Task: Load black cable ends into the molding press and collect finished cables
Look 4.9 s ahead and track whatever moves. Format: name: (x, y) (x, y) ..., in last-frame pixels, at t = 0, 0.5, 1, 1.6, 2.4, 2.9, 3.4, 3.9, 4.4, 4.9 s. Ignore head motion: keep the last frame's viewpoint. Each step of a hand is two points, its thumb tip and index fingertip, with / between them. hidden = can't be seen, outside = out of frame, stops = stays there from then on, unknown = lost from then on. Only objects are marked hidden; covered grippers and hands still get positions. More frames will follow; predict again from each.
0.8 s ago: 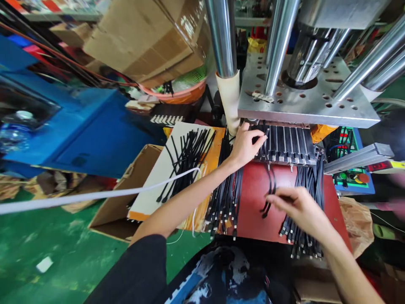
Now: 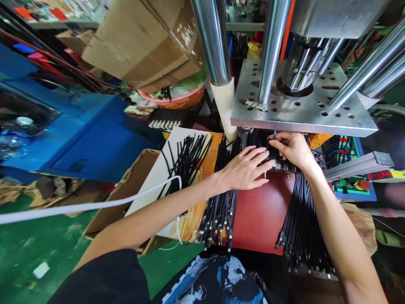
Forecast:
pair of short black cables: hidden hidden hidden hidden (286, 244) (284, 225) (286, 224) (270, 230) (272, 232) (288, 180)
left hand: (266, 178)/(272, 163) (273, 164)/(274, 144) (268, 137)/(270, 131) (231, 197)/(226, 203) (293, 228)/(291, 235) (268, 251)/(264, 260) (268, 248)/(266, 251) (288, 218)/(287, 222) (294, 226)/(281, 217) (283, 145)/(277, 150)
right hand: (266, 140)/(267, 140) (280, 147)/(273, 137) (280, 130)/(274, 125) (301, 217)/(305, 216) (295, 244)/(296, 253) (274, 226)/(267, 223) (277, 231)/(270, 224) (267, 239)/(263, 241) (275, 228)/(270, 230) (283, 203)/(290, 215)

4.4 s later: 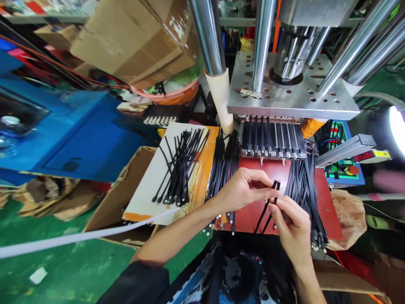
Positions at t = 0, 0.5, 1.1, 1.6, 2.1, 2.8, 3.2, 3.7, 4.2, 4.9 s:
pair of short black cables: (269, 208) (283, 167) (281, 142) (283, 135) (281, 143) (280, 136) stops
pair of short black cables: hidden hidden hidden hidden hidden hidden (314, 214) (269, 203) (274, 224) (275, 211)
pile of black cables with metal plugs: (304, 193) (304, 193) (304, 193) (304, 193) (304, 193) (279, 194) (286, 191) stops
left hand: (287, 198)/(277, 194) (277, 133)/(273, 139) (271, 158)/(277, 152) (283, 160)/(283, 142) (280, 124)/(278, 122) (224, 182)/(221, 188) (229, 182)/(220, 188) (277, 213)/(267, 225) (267, 256)/(257, 259) (284, 202)/(285, 205)
right hand: (271, 207)/(267, 209) (278, 185)/(285, 195) (278, 133)/(279, 137) (292, 143)/(281, 135) (289, 120)/(283, 115) (292, 192)/(294, 199) (313, 197)/(311, 201) (271, 228)/(276, 242) (277, 205)/(279, 221) (272, 209)/(273, 218)

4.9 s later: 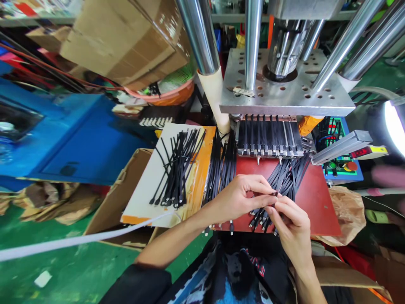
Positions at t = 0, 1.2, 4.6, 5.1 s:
pair of short black cables: (271, 211) (292, 136) hidden hidden
pile of black cables with metal plugs: (285, 182) (285, 182) (285, 182) (285, 195)
left hand: (279, 202)/(281, 205) (282, 157)/(288, 149) (250, 263)/(249, 251) (300, 193)/(285, 187)
right hand: (268, 209)/(270, 218) (286, 133)/(286, 139) (324, 237)/(316, 228) (308, 245)/(297, 237)

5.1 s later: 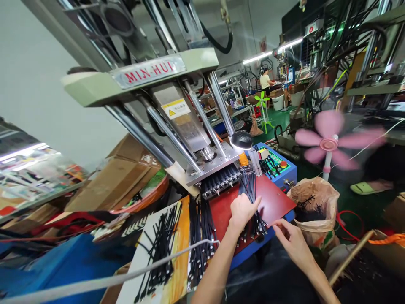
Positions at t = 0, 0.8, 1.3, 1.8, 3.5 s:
left hand: (257, 198)/(248, 202) (244, 206)/(242, 199) (247, 223)/(245, 216) (258, 224)/(248, 210) unknown
right hand: (273, 227)/(271, 230) (260, 193)/(257, 194) (255, 199)/(252, 197) (259, 192)/(258, 191) (258, 194)/(255, 195)

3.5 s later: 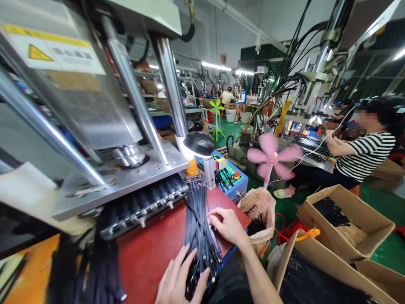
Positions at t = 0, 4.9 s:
right hand: (211, 217)/(206, 219) (262, 224)/(266, 227)

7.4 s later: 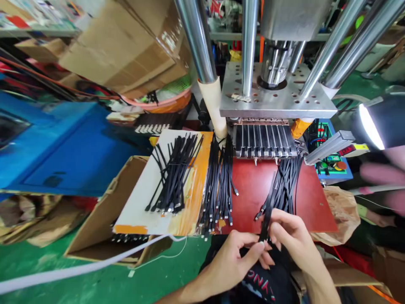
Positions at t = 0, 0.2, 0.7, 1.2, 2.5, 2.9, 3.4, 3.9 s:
pair of short black cables: (266, 221) (264, 201) (253, 211) (243, 175) (243, 137) (245, 149) (241, 140) (241, 140)
single flat black cable: hidden hidden hidden hidden hidden hidden (224, 199) (241, 204)
left hand: (270, 244)/(275, 261) (262, 226)/(265, 215) (264, 196)/(263, 202) (241, 137)/(242, 139) (249, 165)/(249, 147) (247, 131)/(244, 130) (224, 200)/(229, 202) (246, 214)/(252, 221)
right hand: (267, 232)/(262, 232) (256, 216)/(259, 230) (259, 211)/(255, 215) (244, 209)/(253, 219) (257, 147)/(248, 141) (251, 125)/(247, 122) (240, 193)/(240, 194) (254, 259)/(256, 272)

